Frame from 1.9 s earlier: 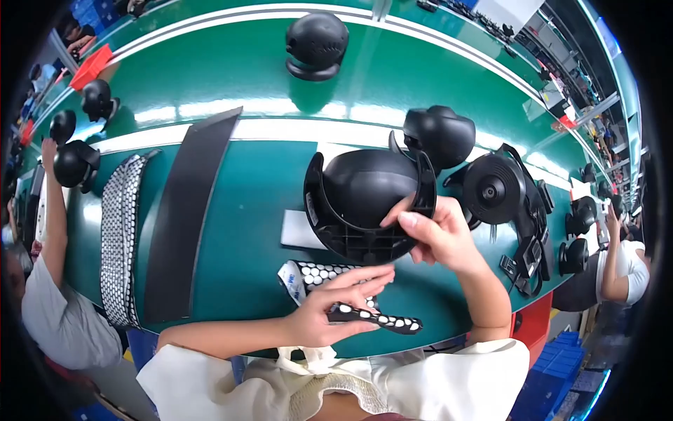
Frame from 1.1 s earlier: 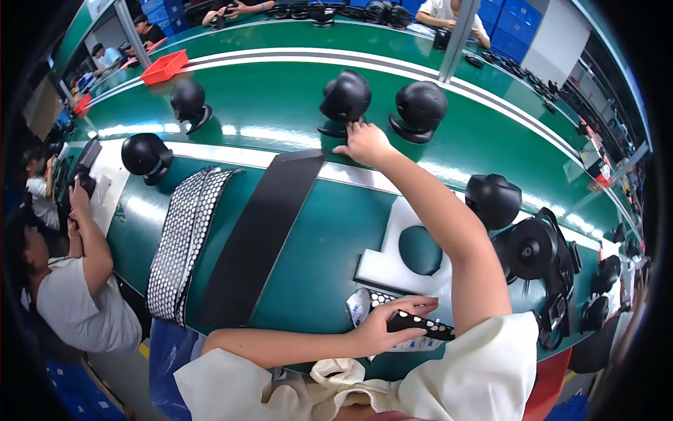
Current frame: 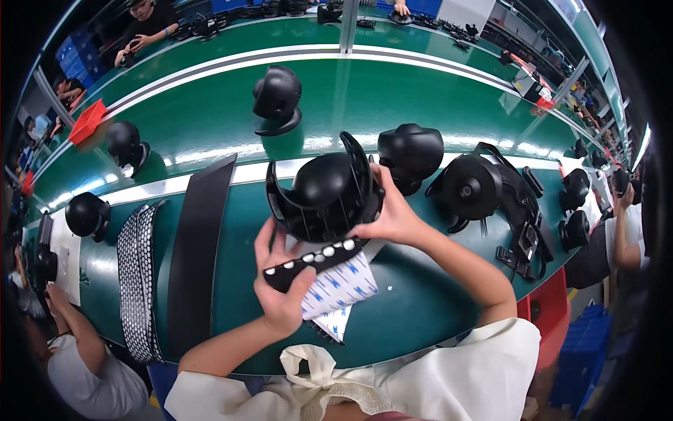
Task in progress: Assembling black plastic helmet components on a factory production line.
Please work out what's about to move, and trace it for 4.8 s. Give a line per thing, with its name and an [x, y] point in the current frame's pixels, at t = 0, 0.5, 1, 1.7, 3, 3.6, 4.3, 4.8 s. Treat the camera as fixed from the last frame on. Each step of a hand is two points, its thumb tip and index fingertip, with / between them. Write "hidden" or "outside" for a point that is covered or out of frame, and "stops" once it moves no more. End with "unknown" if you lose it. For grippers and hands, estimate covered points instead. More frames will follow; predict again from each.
black round plastic unit with crescent base: [326, 194] [350, 216] [350, 216] [350, 216] [339, 218] [350, 218] stops
black sheet of adhesive pads with white dots: [328, 276] [327, 283] [332, 283] [330, 279] [351, 281] [353, 285] [349, 286] [355, 282]
left hand: [314, 269]/[307, 257] [310, 298]/[301, 278] [332, 288]/[325, 274] [334, 285]/[329, 279] [347, 287]/[328, 274] [341, 291]/[325, 278] [330, 289]/[320, 279] [344, 284]/[327, 275]
right hand: [349, 236]/[363, 160] [433, 232]/[435, 214] [356, 287]/[350, 262] [360, 321]/[356, 313] [351, 214]/[327, 186] [411, 187]/[407, 185] [409, 209]/[411, 187] [325, 194]/[314, 192]

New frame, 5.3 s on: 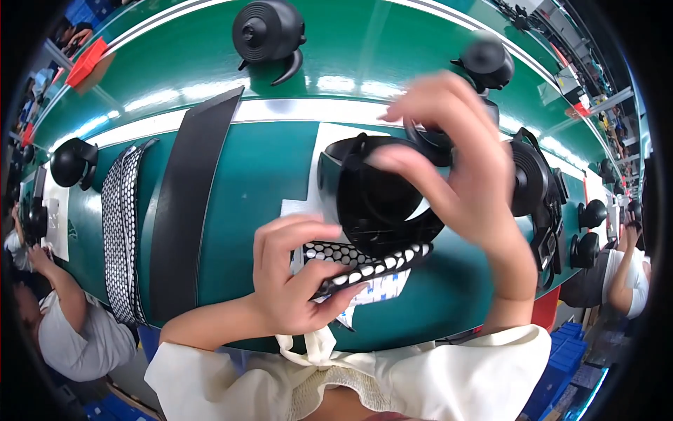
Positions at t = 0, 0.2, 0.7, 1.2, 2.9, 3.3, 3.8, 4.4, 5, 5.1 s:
black sheet of adhesive pads with white dots: [368, 272] [349, 270] [336, 280] [353, 287] [367, 298] [376, 301] [372, 285] [358, 289] [368, 290] [375, 292]
left hand: [347, 269]/[337, 257] [332, 279]/[306, 235] [342, 282]/[346, 268] [352, 303]/[347, 293] [363, 309]/[367, 294] [367, 311]/[374, 295] [358, 289]/[359, 265] [359, 302]/[351, 293] [365, 306]/[356, 287] [364, 312]/[361, 293]
right hand: [381, 154]/[396, 117] [377, 292]/[373, 234] [366, 285]/[355, 267] [387, 293]/[388, 301] [424, 232]/[426, 228] [421, 237]/[424, 230] [404, 287]/[419, 251] [390, 300]/[396, 283] [403, 303]/[426, 267] [403, 304]/[427, 269]

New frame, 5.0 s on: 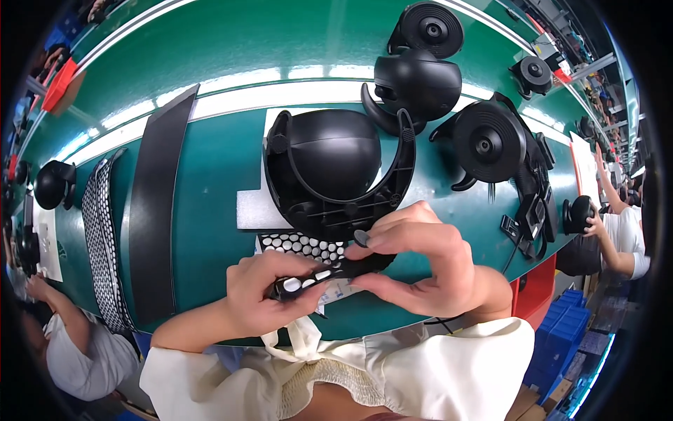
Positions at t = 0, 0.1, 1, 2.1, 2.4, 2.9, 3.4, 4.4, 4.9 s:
black round plastic unit with crescent base: [332, 166] [332, 166] [332, 166] [332, 164] [329, 163] [330, 163] [326, 163] [304, 9] [298, 22]
black sheet of adhesive pads with white dots: [321, 272] [329, 274] [350, 293] [345, 295] [345, 281] [351, 280] [348, 279] [326, 265] [332, 267]
left hand: [327, 290]/[311, 269] [327, 296]/[318, 276] [339, 312]/[339, 297] [335, 314]/[336, 290] [338, 293]/[334, 276] [339, 289]/[331, 268] [333, 284]/[323, 266] [340, 261]/[332, 249] [340, 269]/[333, 251]
right hand: [363, 284]/[373, 240] [362, 285]/[374, 243] [366, 239]/[374, 202] [370, 244]/[358, 229] [411, 211]/[416, 193] [404, 204]/[406, 193] [399, 200]/[407, 190] [276, 53]/[282, 49] [363, 119]/[333, 35]

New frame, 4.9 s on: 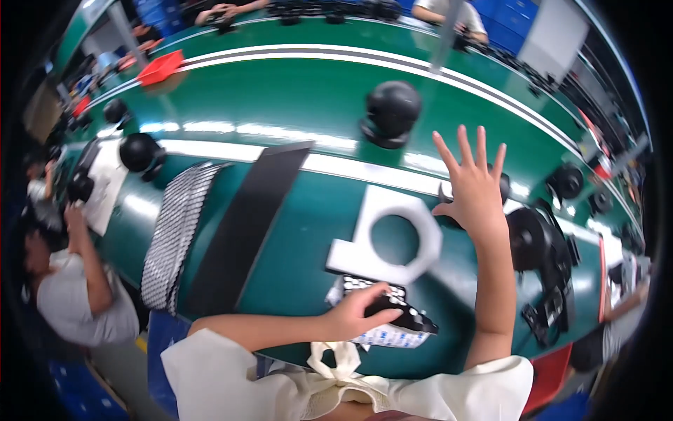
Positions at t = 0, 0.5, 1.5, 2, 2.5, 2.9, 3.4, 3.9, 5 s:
black round plastic unit with crescent base: [490, 192] [492, 188] [416, 231] [416, 231] [416, 231] [416, 231] [404, 232] [410, 234] [446, 120]
black sheet of adhesive pads with white dots: [391, 314] [396, 317] [388, 291] [396, 288] [393, 298] [387, 297] [386, 299] [385, 308] [384, 308]
left hand: [397, 316]/[395, 303] [379, 325]/[381, 310] [371, 292]/[360, 275] [385, 302]/[391, 276] [383, 302]/[391, 285] [385, 296]/[390, 282] [377, 301]/[390, 287] [379, 318]/[389, 302] [380, 321]/[388, 307]
right hand: [440, 209]/[435, 142] [468, 220]/[527, 185] [455, 294]/[467, 269] [423, 299]/[429, 270] [421, 303]/[428, 281] [432, 313]/[428, 286] [425, 233]/[434, 191] [502, 245]/[541, 201] [399, 135]/[397, 113]

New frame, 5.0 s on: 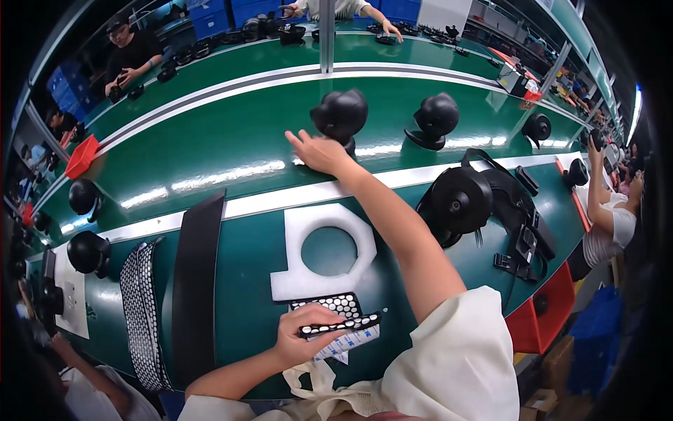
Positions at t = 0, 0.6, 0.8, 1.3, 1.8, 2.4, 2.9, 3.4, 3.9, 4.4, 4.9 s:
black round plastic unit with crescent base: [340, 117] [372, 129] stops
black round plastic unit with crescent base: [459, 201] [459, 201] [459, 201] [366, 217] [338, 248] [327, 250] [318, 252] [323, 251] [326, 252] [326, 252] [321, 256]
black sheet of adhesive pads with white dots: [339, 322] [333, 321] [341, 323] [348, 325] [350, 314] [352, 315] [345, 315] [350, 315] [345, 320] stops
left hand: [341, 335]/[341, 321] [330, 328]/[326, 316] [337, 334]/[336, 321] [344, 333]/[350, 318] [347, 318]/[346, 299] [353, 320]/[351, 302] [351, 317]/[349, 299] [351, 319]/[350, 302] [337, 328]/[339, 308] [335, 329]/[337, 309] [332, 327]/[332, 309]
right hand: [300, 150]/[290, 130] [346, 191]/[331, 129] [460, 192]/[496, 140] [379, 165]/[360, 154] [342, 175]/[343, 131] [312, 236]/[309, 197] [311, 246]/[275, 230] [320, 267]/[305, 194] [392, 224]/[387, 221] [384, 222]/[380, 215] [401, 226]/[386, 210]

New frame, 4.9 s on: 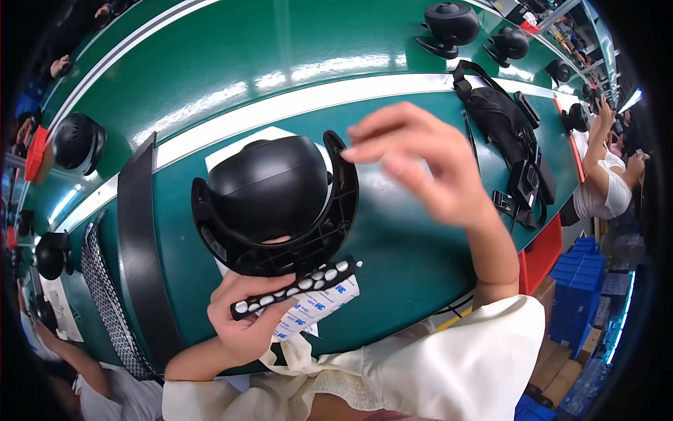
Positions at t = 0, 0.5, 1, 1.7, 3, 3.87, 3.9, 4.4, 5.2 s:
black round plastic unit with crescent base: [271, 200] [272, 191] [270, 195] [270, 195] [249, 203] [268, 198] stops
black sheet of adhesive pads with white dots: [305, 295] [294, 289] [281, 304] [278, 316] [306, 306] [312, 305] [313, 305] [310, 304] [290, 305]
left hand: [291, 302]/[286, 282] [275, 295]/[265, 266] [291, 306]/[248, 254] [293, 315]/[266, 300] [312, 318]/[297, 300] [303, 313]/[298, 293] [303, 313]/[299, 293] [292, 306]/[295, 286] [308, 307]/[290, 296]
right hand: [380, 161]/[354, 135] [341, 148]/[322, 136] [324, 300]/[294, 259] [329, 314]/[309, 304] [279, 256]/[249, 223] [335, 228]/[327, 223] [334, 228]/[325, 224] [325, 245]/[314, 230] [324, 311]/[308, 301]

